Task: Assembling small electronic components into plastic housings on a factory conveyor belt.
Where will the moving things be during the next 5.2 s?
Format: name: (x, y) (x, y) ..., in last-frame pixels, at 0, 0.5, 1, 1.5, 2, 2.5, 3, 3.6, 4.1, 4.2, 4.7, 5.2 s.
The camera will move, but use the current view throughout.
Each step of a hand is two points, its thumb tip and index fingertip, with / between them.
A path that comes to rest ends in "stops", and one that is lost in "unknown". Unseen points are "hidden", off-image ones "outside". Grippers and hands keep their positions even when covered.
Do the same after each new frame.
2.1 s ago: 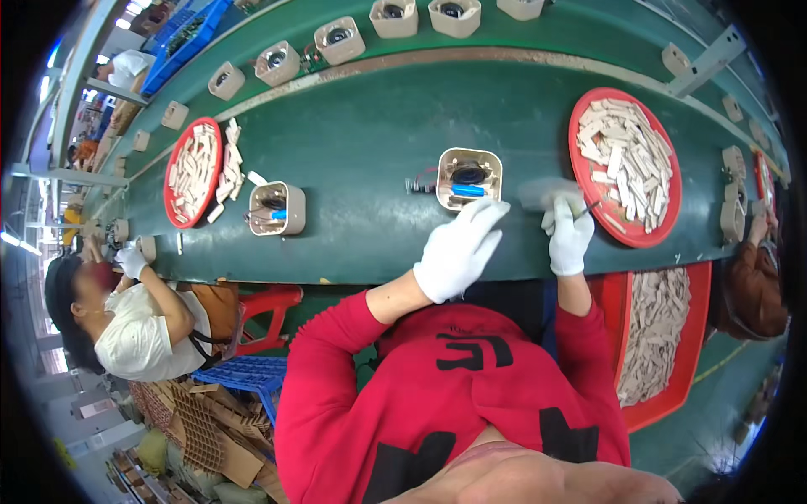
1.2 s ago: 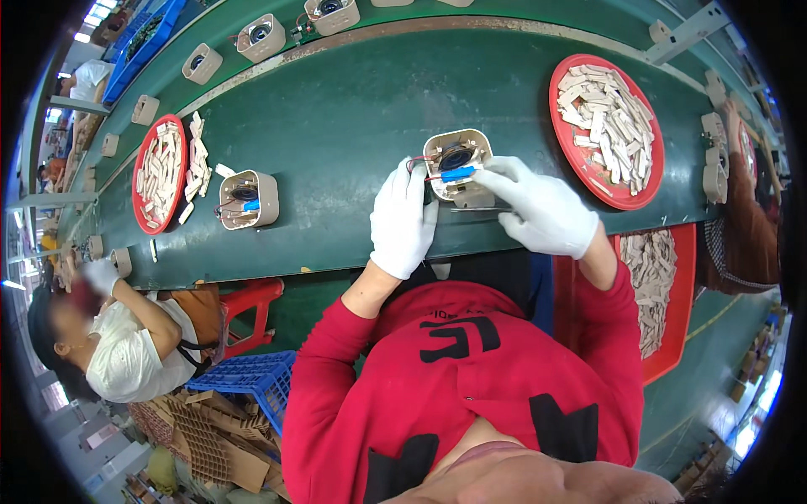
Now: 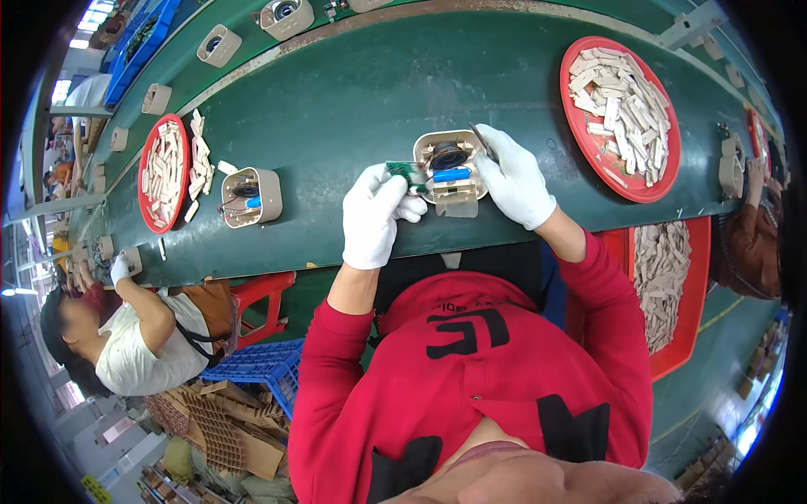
beige speaker housing with blue battery: (450, 166) (448, 177) (446, 182) (445, 184) (445, 185) (446, 185) (450, 181) (450, 183) (451, 182) (452, 181) (460, 175) (445, 180)
metal tweezers: (484, 142) (480, 155) (485, 168) (478, 174) (475, 172) (479, 166) (479, 154) (485, 149) (452, 182) (451, 186) (516, 123) (469, 128)
green circuit board: (406, 176) (457, 202) (461, 203) (465, 204) (466, 204) (464, 203) (463, 202) (459, 206) (457, 208) (457, 207) (468, 198) (475, 199)
left hand: (398, 183)/(404, 167) (442, 220)/(444, 208) (436, 212)/(439, 206) (435, 221)/(443, 213) (435, 222)/(440, 211) (445, 213)/(453, 207) (439, 214)/(451, 200) (440, 227)/(435, 207) (442, 230)/(429, 218) (442, 231)/(432, 218) (464, 229)/(432, 209) (460, 223)/(430, 210)
right hand: (480, 156)/(475, 128) (481, 166)/(474, 139) (479, 174)/(473, 145) (473, 182)/(469, 146) (475, 180)/(469, 147) (478, 179)/(472, 149) (474, 170)/(470, 143) (477, 168)/(472, 143) (487, 190)/(495, 187) (484, 192)/(492, 189) (491, 161)/(478, 155) (437, 152)/(442, 167)

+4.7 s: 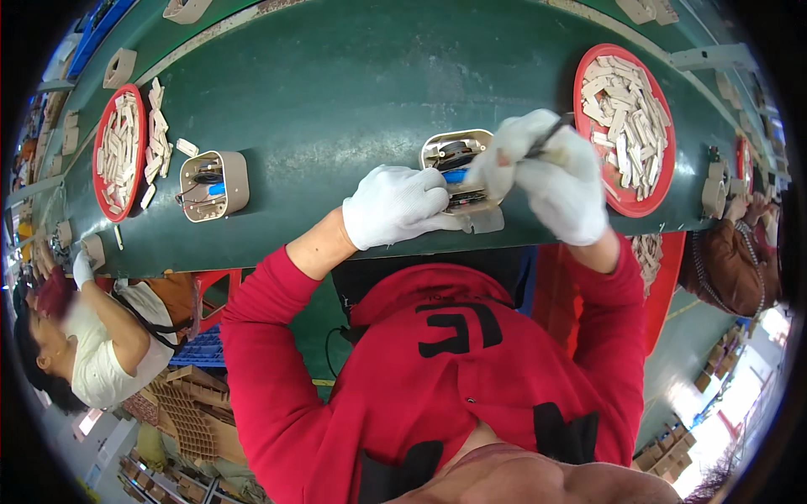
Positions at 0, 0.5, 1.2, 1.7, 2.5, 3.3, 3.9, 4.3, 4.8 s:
beige speaker housing with blue battery: (459, 171) (435, 175) (477, 172) (495, 174) (455, 163) (468, 160) (465, 156) (455, 54) outside
beige speaker housing with dangling board: hidden outside outside (297, 67) (275, 96) stops
metal tweezers: (546, 136) (484, 126) hidden hidden hidden hidden hidden (596, 174) (576, 170)
left hand: (457, 230)/(424, 206) (452, 222)/(420, 205) (466, 221)/(445, 205) (478, 217)/(460, 198) (449, 209)/(433, 200) (463, 213)/(459, 191) (458, 206)/(470, 192) (470, 95)/(473, 83) outside
right hand: (509, 172)/(499, 165) (447, 150)/(446, 165) outside (325, 100)/(333, 86) (596, 112)/(600, 114) (493, 192)/(482, 178) (487, 214)/(485, 198) (572, 155)/(556, 139) (549, 155)/(534, 149)

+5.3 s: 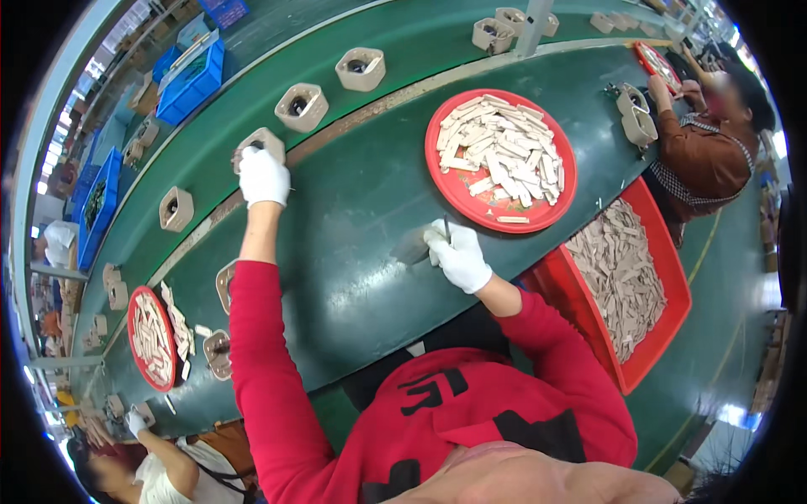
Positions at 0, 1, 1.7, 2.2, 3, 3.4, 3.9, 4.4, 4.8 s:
beige housing with black speaker: (258, 149) (360, 286) (363, 282) (368, 280) (373, 296) stops
metal tweezers: (446, 229) (407, 292) (385, 244) (380, 247) (379, 268) (379, 273) (380, 274) (381, 267) (382, 259)
green circuit board: hidden hidden (341, 329) (342, 301) (386, 311) (389, 308) (391, 310) (386, 312) (382, 314)
left hand: (267, 160)/(260, 158) (343, 290)/(329, 252) (337, 320)/(333, 297) (342, 311)/(336, 295) (376, 330)/(378, 318) (371, 329)/(372, 322) (381, 324)/(377, 321) (379, 323)/(380, 319) (350, 328)/(350, 315)
right hand: (427, 233)/(428, 246) (407, 292)/(391, 285) (388, 251)/(378, 233) (386, 256)/(378, 244) (387, 274)/(379, 262) (390, 275)/(379, 263) (390, 278)/(380, 266) (390, 273)/(379, 263) (389, 269)/(379, 260)

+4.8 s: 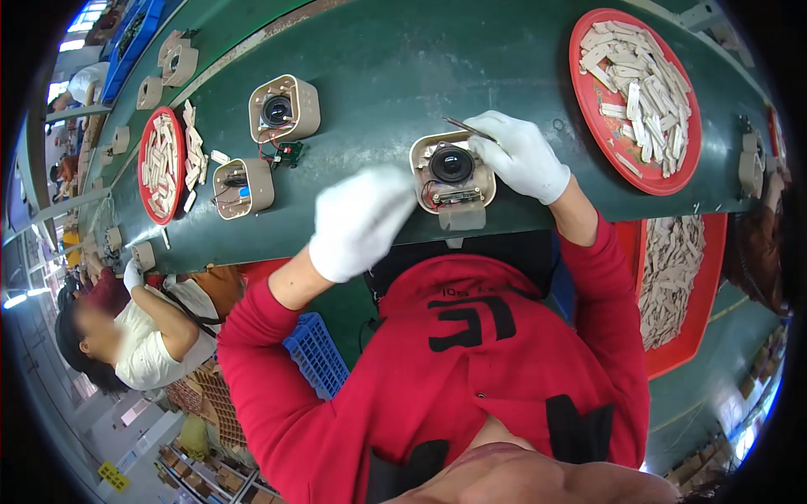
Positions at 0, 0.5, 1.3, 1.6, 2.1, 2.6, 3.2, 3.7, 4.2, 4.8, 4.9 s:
beige housing with black speaker: (453, 171) (456, 172) (466, 167) (464, 168) (458, 167) (450, 173) (458, 164) (466, 161) (468, 164) (460, 159) (464, 158)
metal tweezers: (472, 130) (478, 128) (550, 131) (513, 134) (498, 122) (490, 131) hidden hidden hidden hidden hidden
green circuit board: (456, 197) (462, 195) (474, 193) hidden hidden hidden (461, 188) hidden hidden hidden hidden
left hand: (409, 198)/(417, 182) (439, 230)/(435, 203) (463, 219)/(433, 202) (469, 222)/(437, 203) (466, 215)/(435, 200) (453, 209)/(428, 199) (443, 199)/(426, 198) (460, 208)/(436, 196) (462, 211)/(442, 195) (454, 203)/(469, 192) (456, 207)/(470, 193)
right hand: (477, 144)/(467, 129) (481, 140)/(470, 131) (515, 131)/(488, 117) (480, 129)/(463, 155) (467, 126)/(458, 161) (461, 134)/(451, 166) (626, 95)/(632, 102) (484, 191)/(474, 176) (490, 191)/(479, 177) (512, 208)/(490, 192) (508, 210)/(490, 192)

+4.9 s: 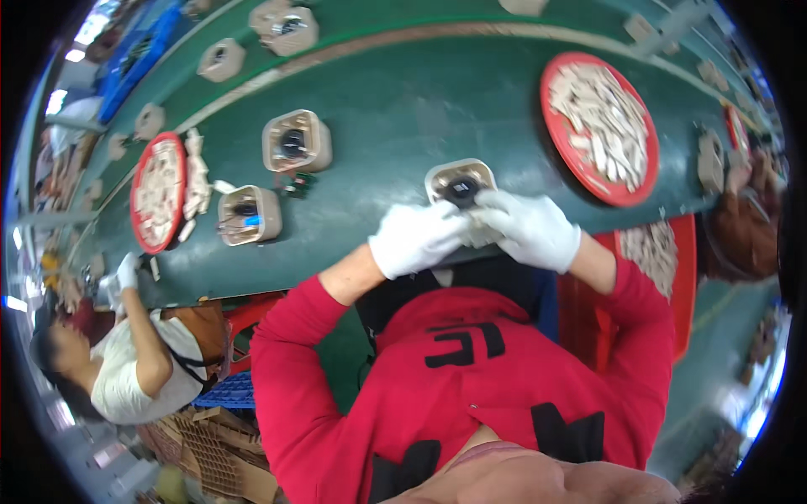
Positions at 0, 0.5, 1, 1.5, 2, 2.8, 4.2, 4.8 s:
beige housing with black speaker: (462, 193) (475, 181) (473, 170) (414, 1) outside hidden hidden hidden
beige housing with black speaker: (293, 30) (293, 30) (293, 30) (293, 30) (375, 7) (456, 188) (473, 178) (460, 196)
metal tweezers: hidden hidden hidden hidden hidden (505, 219) (478, 158) (476, 175)
green circuit board: hidden hidden hidden hidden hidden (418, 195) (455, 209) (462, 223)
left hand: (454, 237)/(466, 224) (475, 221)/(479, 208) (477, 207)/(487, 192) (412, 25)/(405, 3) (379, 30)/(377, 27) (418, 214)/(403, 170) (453, 218)/(454, 203) (447, 236)/(446, 228)
right hand: (500, 235)/(486, 219) (493, 219)/(495, 208) (514, 195)/(517, 190) (521, 166)/(515, 155) (514, 162)/(509, 157) (499, 209)/(487, 197) (478, 169)/(470, 155) (474, 183)/(466, 169)

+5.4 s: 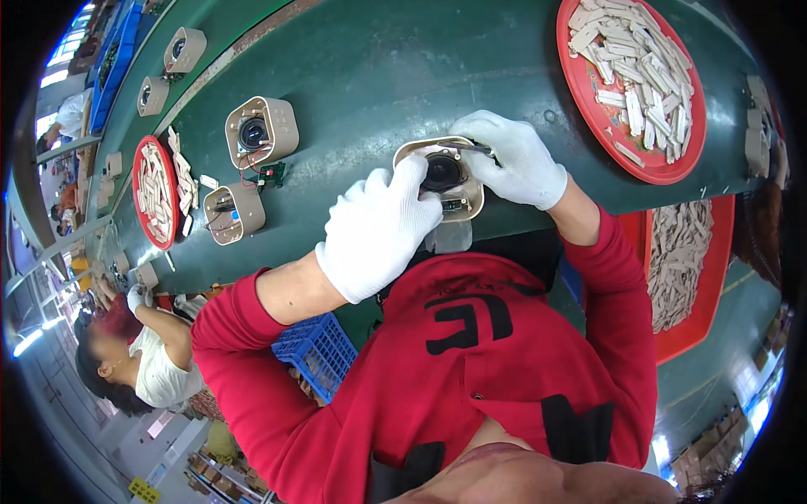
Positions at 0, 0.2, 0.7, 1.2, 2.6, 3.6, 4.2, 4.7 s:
metal tweezers: (464, 146) (466, 149) (465, 153) (460, 159) (467, 144) (485, 137) (484, 142) (493, 171)
left hand: (421, 207)/(416, 195) (436, 220)/(432, 209) (427, 221)/(428, 217) (431, 232)/(438, 226) (438, 217)/(443, 213) (428, 254)/(444, 237) (444, 239)/(424, 221) (455, 237)/(430, 220)
right hand: (474, 153)/(456, 136) (474, 154)/(457, 139) (471, 158)/(457, 139) (469, 166)/(455, 145) (470, 150)/(453, 133) (477, 147)/(464, 131) (491, 146)/(472, 130) (450, 172)/(459, 192)

